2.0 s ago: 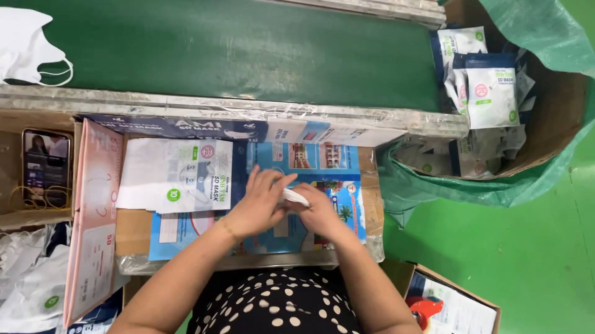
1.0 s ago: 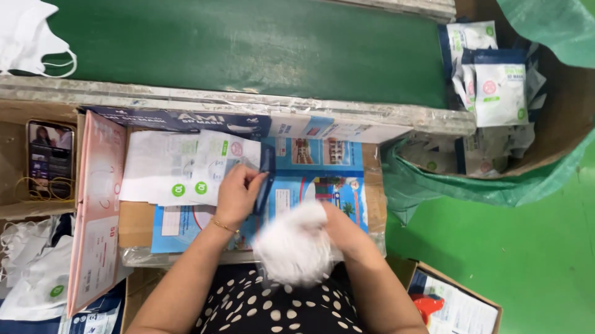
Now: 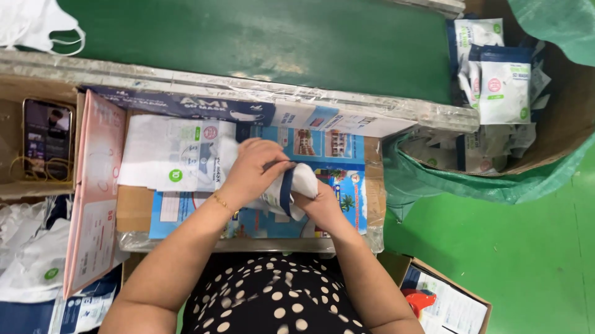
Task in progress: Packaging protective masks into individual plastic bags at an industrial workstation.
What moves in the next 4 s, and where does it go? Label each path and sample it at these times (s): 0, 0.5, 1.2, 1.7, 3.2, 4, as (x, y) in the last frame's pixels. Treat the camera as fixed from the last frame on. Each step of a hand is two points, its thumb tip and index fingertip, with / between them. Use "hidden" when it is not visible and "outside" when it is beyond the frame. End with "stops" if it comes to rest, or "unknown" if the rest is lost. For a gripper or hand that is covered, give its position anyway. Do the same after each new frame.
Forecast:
stack of white masks: (33, 20) (33, 20) (33, 20) (33, 20) (293, 154) (293, 186)
white and navy mask bag: (265, 184) (264, 198) (261, 198) (264, 203) (551, 66) (551, 66)
left hand: (288, 167)/(285, 162) (289, 156)/(280, 157) (284, 173)/(281, 167) (287, 173)/(282, 170) (266, 166)/(271, 148) (278, 186)/(290, 160)
right hand: (294, 195)/(291, 188) (293, 202)/(285, 191) (293, 199)/(292, 191) (297, 188)/(296, 185) (293, 166)/(304, 142) (285, 200)/(295, 168)

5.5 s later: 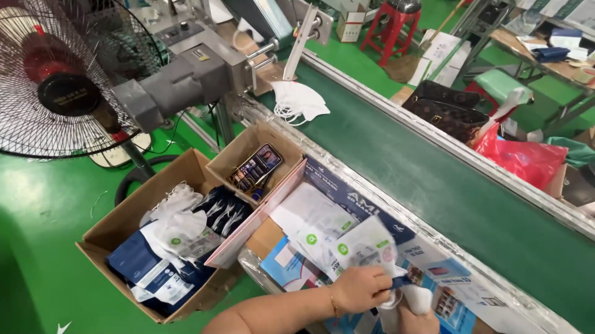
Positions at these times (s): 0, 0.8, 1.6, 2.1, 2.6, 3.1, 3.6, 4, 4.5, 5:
stack of white masks: (297, 100) (297, 100) (297, 100) (329, 115) (413, 258) (399, 305) outside (411, 301) (376, 295) (393, 307)
white and navy mask bag: (367, 250) (403, 294) (422, 280) outside stops
white and navy mask bag: (325, 232) (325, 232) (325, 232) (325, 232) (325, 232) (325, 232) (340, 238) (334, 242) (376, 255) (388, 292)
left hand: (386, 287)/(383, 282) (387, 278)/(380, 278) (377, 254)/(380, 244) (321, 134)/(320, 115) (373, 251)/(383, 250) (366, 312)/(401, 282) (352, 281)/(366, 265) (348, 275)/(346, 265) (364, 294)/(362, 285) (380, 286)/(381, 278)

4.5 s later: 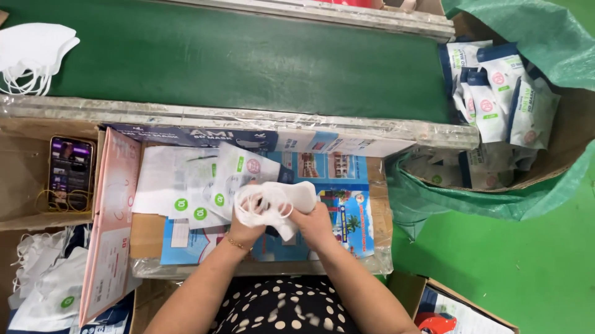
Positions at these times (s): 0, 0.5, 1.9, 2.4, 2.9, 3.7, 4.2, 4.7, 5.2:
stack of white masks: (277, 204) (299, 199) hidden hidden hidden hidden hidden hidden hidden
stack of white masks: (35, 51) (35, 51) (35, 51) (35, 51) (99, 32) (284, 184) (294, 189) (300, 201) (309, 204)
white and navy mask bag: (246, 176) (274, 204) (276, 229) (333, 157) (525, 59) stops
left hand: (276, 203)/(269, 197) (279, 190)/(278, 181) (287, 211)/(286, 204) (240, 161)/(235, 147) (130, 67)/(103, 40) (268, 205)/(278, 190) (274, 202)/(259, 152) (285, 212)/(299, 176) (276, 209)/(285, 184)
right hand: (284, 208)/(285, 199) (291, 213)/(287, 207) (298, 213)/(294, 205) (369, 178)/(365, 175) (322, 195)/(323, 191) (301, 199)/(327, 154) (312, 207)/(309, 188) (291, 221)/(300, 186) (311, 222)/(308, 206)

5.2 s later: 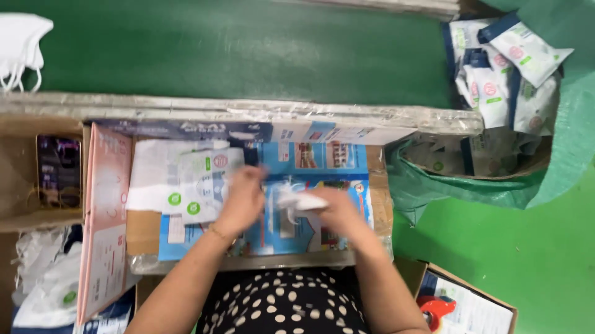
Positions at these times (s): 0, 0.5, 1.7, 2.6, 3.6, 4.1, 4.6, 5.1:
stack of white masks: (302, 201) (306, 182) (293, 217) hidden hidden hidden hidden hidden
stack of white masks: (20, 42) (20, 42) (20, 42) (20, 42) (93, 32) (247, 101) (280, 188) (291, 194)
white and navy mask bag: (212, 184) (221, 181) (271, 217) (271, 234) (531, 93) stops
left hand: (269, 206)/(278, 180) (260, 194)/(259, 182) (279, 192)/(278, 190) (283, 208)/(282, 203) (122, 63)/(83, 35) (206, 115)/(221, 97) (270, 203)/(272, 154) (280, 205)/(292, 172)
right hand: (306, 217)/(302, 202) (322, 194)/(317, 181) (289, 223)/(284, 211) (293, 211)/(294, 199) (313, 191)/(314, 187) (313, 164)/(304, 145) (287, 198)/(298, 165) (281, 204)/(282, 186)

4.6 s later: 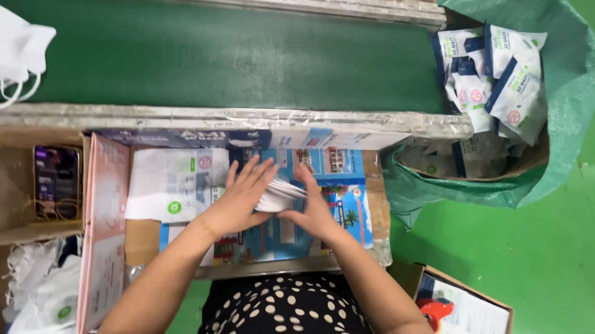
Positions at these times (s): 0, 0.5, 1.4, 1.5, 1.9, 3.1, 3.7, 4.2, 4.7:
stack of white masks: (279, 196) (290, 202) (287, 206) (271, 236) (304, 190) hidden hidden hidden hidden
white and navy mask bag: (191, 184) (191, 184) (207, 197) (207, 193) (253, 185) (267, 238) (427, 104) (471, 95) (471, 95)
white and navy mask bag: hidden hidden hidden hidden (208, 190) (208, 190) (208, 194) (214, 187) (212, 175)
left hand: (271, 211)/(272, 162) (280, 212)/(292, 180) (249, 188)/(243, 188) (252, 185)/(244, 189) (277, 205)/(271, 203) (277, 212)/(276, 205) (245, 181)/(232, 159) (243, 187)/(226, 164) (242, 183)/(226, 160)
right hand: (287, 205)/(298, 172) (281, 211)/(281, 194) (304, 214)/(298, 203) (289, 231)/(290, 219) (294, 198)/(300, 187) (284, 213)/(284, 209) (384, 162)/(362, 160) unknown

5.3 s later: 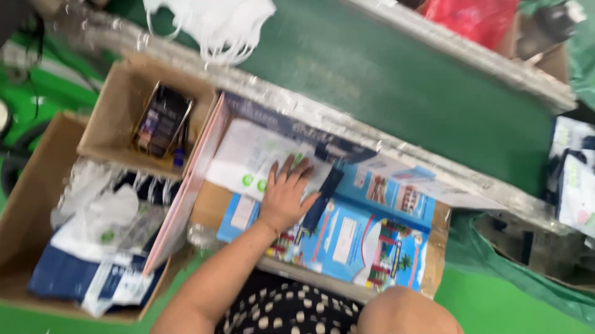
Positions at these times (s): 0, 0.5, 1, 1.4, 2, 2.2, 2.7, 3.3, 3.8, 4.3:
stack of white masks: (232, 23) (232, 23) (232, 23) (232, 23) (266, 20) (263, 22) (426, 237) (379, 248) (381, 256) (394, 231)
white and navy mask bag: (293, 181) (293, 181) (293, 181) (279, 179) (279, 182) (279, 182) (279, 182) (279, 182) (279, 182) (262, 176)
left hand: (321, 201)/(315, 174) (323, 201)/(319, 175) (323, 207)/(319, 181) (302, 193)/(292, 166) (267, 62)/(249, 16) (253, 50)/(251, 34) (343, 215)/(353, 199) (328, 237)/(362, 209) (316, 228)/(341, 209) (293, 186)/(292, 174)

